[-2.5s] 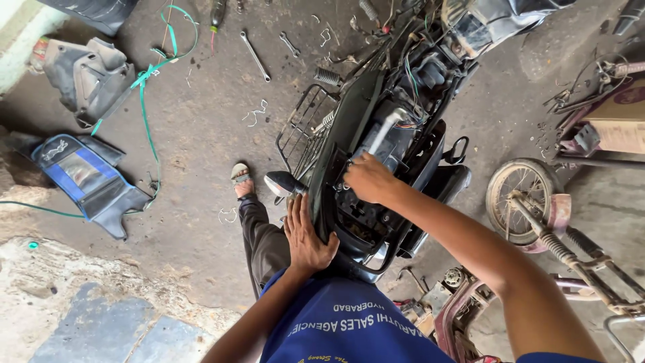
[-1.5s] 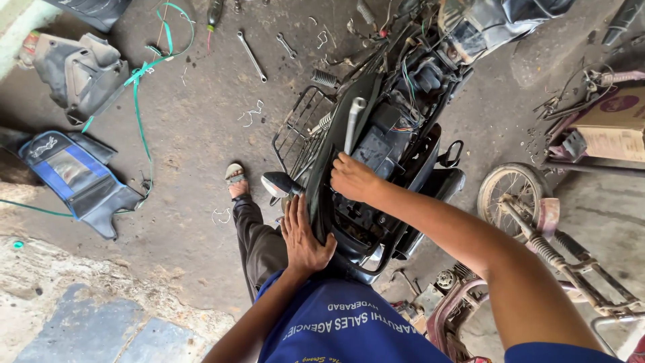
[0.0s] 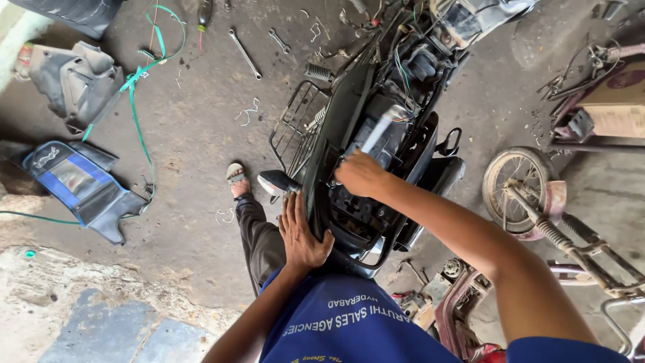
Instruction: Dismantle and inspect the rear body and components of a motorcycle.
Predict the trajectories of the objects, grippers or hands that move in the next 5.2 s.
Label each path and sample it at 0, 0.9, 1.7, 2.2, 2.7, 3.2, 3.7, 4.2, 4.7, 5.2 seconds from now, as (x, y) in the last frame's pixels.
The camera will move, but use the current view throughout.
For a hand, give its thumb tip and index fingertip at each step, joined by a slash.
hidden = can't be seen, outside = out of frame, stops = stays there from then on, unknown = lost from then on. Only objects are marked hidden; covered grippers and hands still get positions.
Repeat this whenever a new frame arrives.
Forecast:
long silver ring spanner: (370, 141) (369, 179) (367, 207) (357, 147) (363, 155) (371, 174) (366, 177) (360, 175) (370, 180) (375, 166)
left hand: (329, 232)/(298, 192) (329, 233)/(298, 190) (328, 232)/(297, 190) (328, 231)/(296, 189) (330, 228)/(296, 188) (325, 225)/(298, 181) (317, 213)/(300, 172) (317, 198)/(313, 160) (325, 209)/(317, 167) (330, 219)/(319, 175)
right hand: (349, 177)/(353, 182) (344, 174)/(357, 190) (335, 178)/(342, 195) (342, 178)/(345, 179) (366, 159)/(369, 145) (372, 178)/(380, 176) (365, 177)/(374, 177) (360, 180)/(364, 182) (364, 180)/(376, 188) (372, 169)/(378, 169)

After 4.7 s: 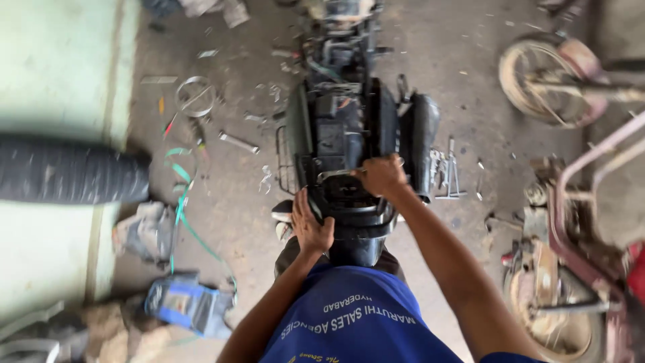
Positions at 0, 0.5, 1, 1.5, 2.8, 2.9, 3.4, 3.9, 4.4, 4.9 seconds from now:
long silver ring spanner: (359, 170) (354, 157) (354, 163) (358, 146) (346, 139) (364, 112) (399, 139) (407, 140) (405, 138) (390, 147)
left hand: (330, 217)/(302, 188) (336, 222)/(307, 194) (328, 220)/(301, 190) (332, 227)/(305, 198) (330, 222)/(296, 197) (331, 220)/(297, 196) (324, 222)/(295, 191) (324, 219)/(294, 192) stops
right hand: (352, 174)/(371, 173) (350, 162)/(362, 157) (351, 172)/(364, 160) (354, 154)/(372, 145) (343, 144)/(357, 130) (356, 122)/(369, 113) (394, 145)/(411, 134) (395, 150)/(416, 141) (395, 147)/(413, 139) (385, 161)/(394, 145)

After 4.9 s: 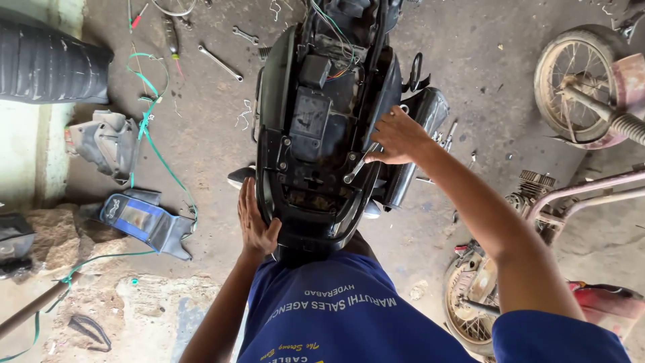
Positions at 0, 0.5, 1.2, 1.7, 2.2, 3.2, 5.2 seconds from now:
long silver ring spanner: (375, 146) (379, 154) (420, 111) (416, 168) (382, 146) (115, 233) outside
left hand: (277, 216)/(250, 179) (271, 217)/(243, 179) (271, 211)/(242, 197) (270, 201)/(239, 186) (254, 240)/(220, 241) (111, 239)/(116, 221) unknown
right hand: (365, 162)/(381, 143) (369, 167)/(392, 148) (411, 116)/(423, 130) (411, 175)/(410, 190) (378, 175)/(369, 174) (106, 241)/(116, 243) (182, 142)/(185, 148)

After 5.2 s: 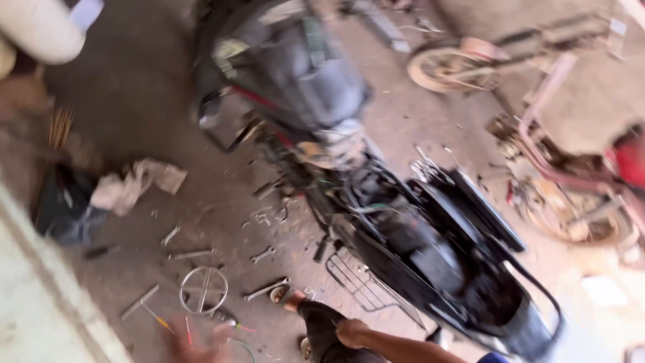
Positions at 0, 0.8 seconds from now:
right hand: (337, 330)/(338, 332) (383, 304)/(361, 317)

